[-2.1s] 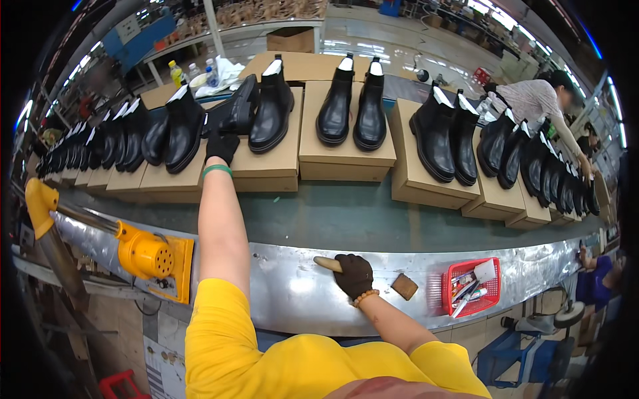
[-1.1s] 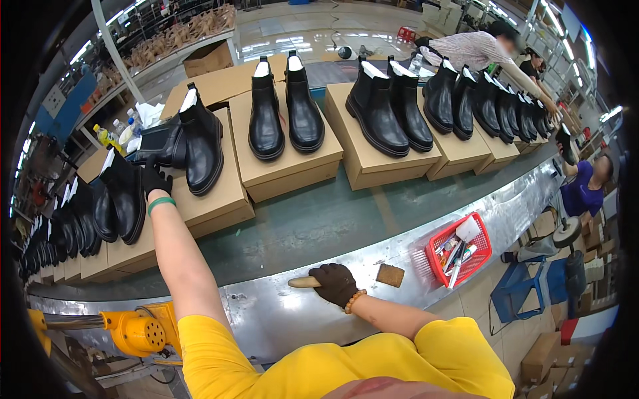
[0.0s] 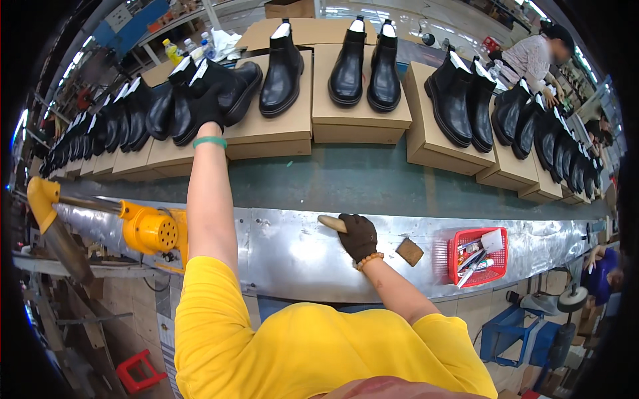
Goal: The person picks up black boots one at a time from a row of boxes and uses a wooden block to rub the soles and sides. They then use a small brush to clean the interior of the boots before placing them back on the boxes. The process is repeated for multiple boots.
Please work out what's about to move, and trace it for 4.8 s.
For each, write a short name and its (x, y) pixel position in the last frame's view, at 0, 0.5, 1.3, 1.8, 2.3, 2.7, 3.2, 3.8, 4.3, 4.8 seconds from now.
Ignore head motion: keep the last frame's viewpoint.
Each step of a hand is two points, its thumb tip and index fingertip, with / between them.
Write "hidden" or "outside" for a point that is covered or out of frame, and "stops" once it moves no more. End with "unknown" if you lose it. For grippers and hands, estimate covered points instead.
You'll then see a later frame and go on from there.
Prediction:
black leather ankle boot: (225, 90) (246, 246) (303, 255) (329, 236) (220, 290) (164, 308) (129, 297) (129, 300) (189, 284) (313, 256)
wooden rubbing stick: (337, 224) (348, 206) (338, 223) (353, 202) (253, 250) (281, 251) (320, 255) (325, 251) (325, 238) (343, 196)
left hand: (222, 83)/(206, 85) (247, 250)/(244, 220) (290, 277)/(273, 229) (332, 263)/(300, 218) (240, 301)/(202, 283) (194, 321)/(178, 310) (148, 303)/(146, 300) (144, 305)/(140, 301) (201, 296)/(180, 285) (283, 243)/(313, 240)
right hand: (340, 227)/(342, 216) (333, 211)/(340, 204) (326, 226)/(313, 209) (338, 201)/(321, 198) (236, 278)/(233, 256) (273, 256)/(272, 227) (322, 254)/(309, 236) (323, 257)/(314, 239) (324, 226)/(311, 227) (380, 165)/(349, 183)

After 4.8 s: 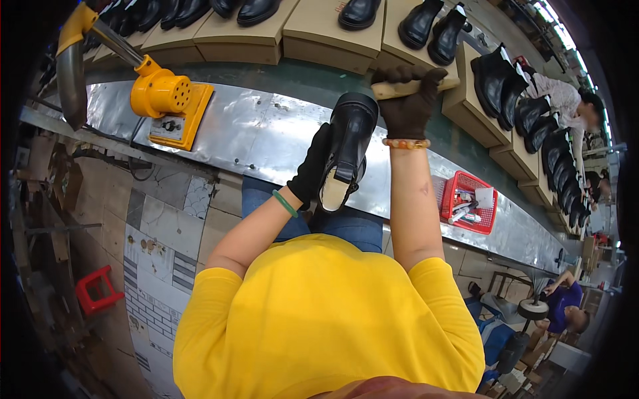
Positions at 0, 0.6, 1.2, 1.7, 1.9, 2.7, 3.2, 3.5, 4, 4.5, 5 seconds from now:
black leather ankle boot: (347, 148) (340, 154) (340, 158) (334, 155) (334, 154) (339, 155) (357, 162) (365, 166) (362, 162) (358, 157) (334, 151)
wooden rubbing stick: (411, 87) (402, 104) (402, 107) (394, 106) (393, 107) (398, 103) (419, 107) (425, 113) (416, 105) (407, 99) (393, 103)
left hand: (323, 127)/(352, 133) (325, 113)/(333, 106) (331, 113)/(342, 104) (331, 123)/(331, 96) (330, 124)/(333, 98) (333, 108)/(341, 99) (355, 111)/(363, 104) (367, 111)/(371, 108) (364, 101)/(371, 102) (350, 105)/(360, 99) (329, 103)/(340, 100)
right hand: (449, 74)/(420, 78) (436, 87)/(404, 95) (442, 91)/(405, 98) (421, 82)/(400, 103) (423, 84)/(399, 103) (423, 82)/(407, 95) (447, 92)/(432, 92) (454, 103)/(431, 98) (441, 89)/(411, 91) (447, 92)/(418, 84) (440, 98)/(403, 93)

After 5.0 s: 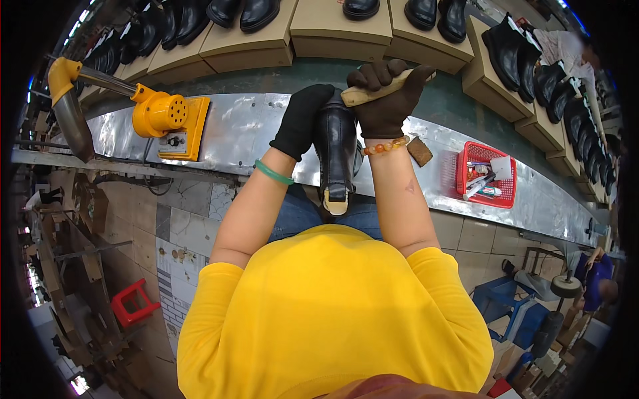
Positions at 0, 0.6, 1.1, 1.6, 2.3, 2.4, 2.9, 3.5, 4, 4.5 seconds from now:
black leather ankle boot: (335, 148) (339, 157) (323, 144) (294, 144) (306, 153) (306, 152) (310, 152) (321, 151) (291, 138) (307, 132)
wooden rubbing stick: (387, 87) (389, 87) (392, 121) (368, 173) (396, 156) (397, 154) (403, 143) (395, 118) (362, 115) (366, 119)
left hand: (321, 98)/(333, 92) (330, 106)/(339, 97) (293, 90)/(305, 89) (282, 116)/(283, 106) (246, 121)/(257, 100) (241, 124)/(255, 100) (270, 138)/(282, 125) (284, 157)/(308, 159) (294, 154)/(323, 154) (298, 148)/(327, 149)
right hand: (439, 72)/(396, 74) (401, 59)/(373, 82) (386, 106)/(379, 108) (349, 173)/(356, 160) (381, 153)/(385, 124) (383, 151)/(388, 121) (390, 138)/(395, 108) (373, 112)/(369, 95) (344, 109)/(338, 87) (348, 110)/(350, 92)

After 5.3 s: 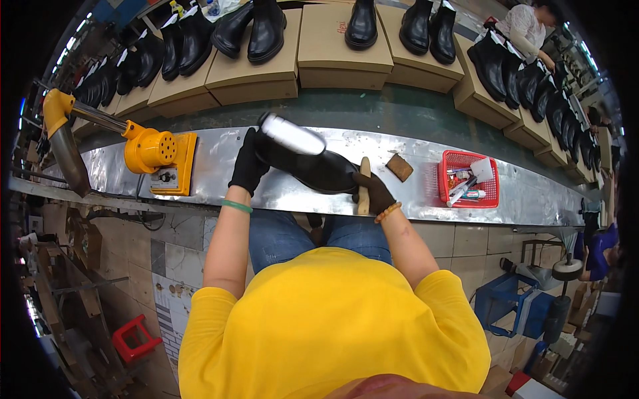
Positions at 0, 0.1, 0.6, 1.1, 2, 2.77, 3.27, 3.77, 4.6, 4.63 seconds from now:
black leather ankle boot: (305, 160) (309, 142) (341, 27) (327, 31) (329, 25) stops
wooden rubbing stick: (364, 186) (362, 185) (363, 97) (343, 83) (329, 133) (324, 145) (322, 146) (321, 144) stops
black leather ankle boot: (233, 31) (233, 31) (233, 31) (233, 31) (233, 31) (233, 31) (239, 30) (240, 34) (243, 44) (243, 44)
left hand: (248, 129)/(266, 131) (258, 120)/(276, 125) (296, 186)/(285, 163) (291, 183)/(279, 165) unknown
right hand: (354, 173)/(350, 175) (355, 169)/(351, 170) (367, 73)/(366, 72) (334, 67)/(349, 64) (315, 121)/(319, 124) (313, 135)/(318, 132) (312, 136)/(317, 134) (312, 135)/(317, 133) (307, 133)/(313, 131) (307, 133)/(313, 131)

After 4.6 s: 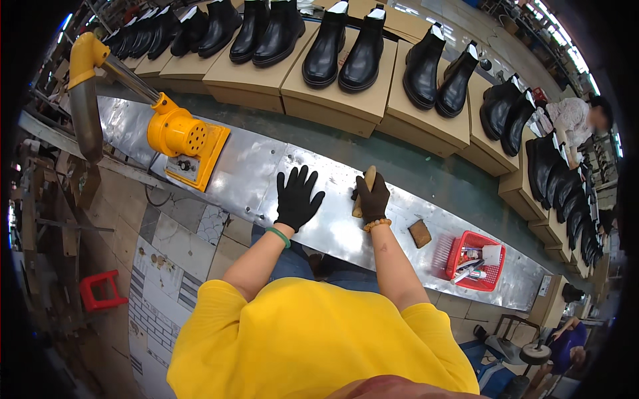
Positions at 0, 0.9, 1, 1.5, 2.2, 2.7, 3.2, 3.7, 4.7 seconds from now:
wooden rubbing stick: (364, 191) (362, 188) (362, 188) (360, 186) (357, 185) (358, 182) (358, 183) (355, 183) (351, 181)
left hand: (320, 194)/(314, 173) (318, 191)/(311, 171) (318, 191)/(311, 171) (316, 189)/(309, 170) (313, 188)/(306, 169) (314, 185)/(306, 166) (313, 184)/(306, 165) (310, 183)/(303, 165) (306, 182)/(299, 164)
right hand: (358, 178)/(364, 176) (355, 174)/(362, 171) (356, 174)/(362, 171) (353, 172)/(359, 171) (350, 172)/(357, 170) (353, 168)/(356, 169) (353, 167)/(357, 170) (349, 167)/(354, 169) (346, 167)/(349, 166)

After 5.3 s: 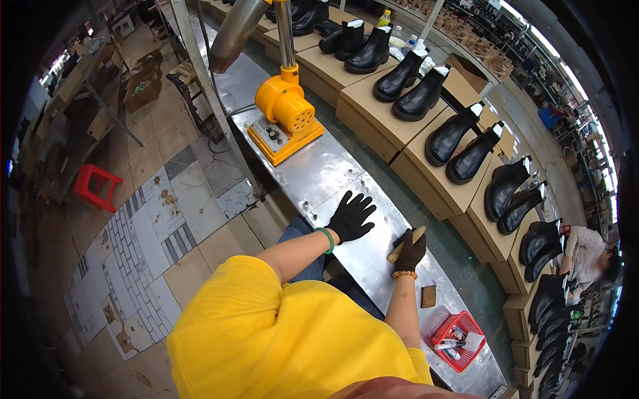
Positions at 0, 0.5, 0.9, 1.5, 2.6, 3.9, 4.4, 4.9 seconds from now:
wooden rubbing stick: (406, 244) (405, 243) (405, 242) (404, 241) (401, 238) (392, 231) stops
right hand: (408, 230)/(411, 232) (409, 230)/(411, 231) (407, 229)/(410, 229) (406, 227)/(408, 228) (402, 225)/(405, 225) (394, 216)/(400, 216) (393, 213)/(399, 214) (393, 211)/(403, 210)

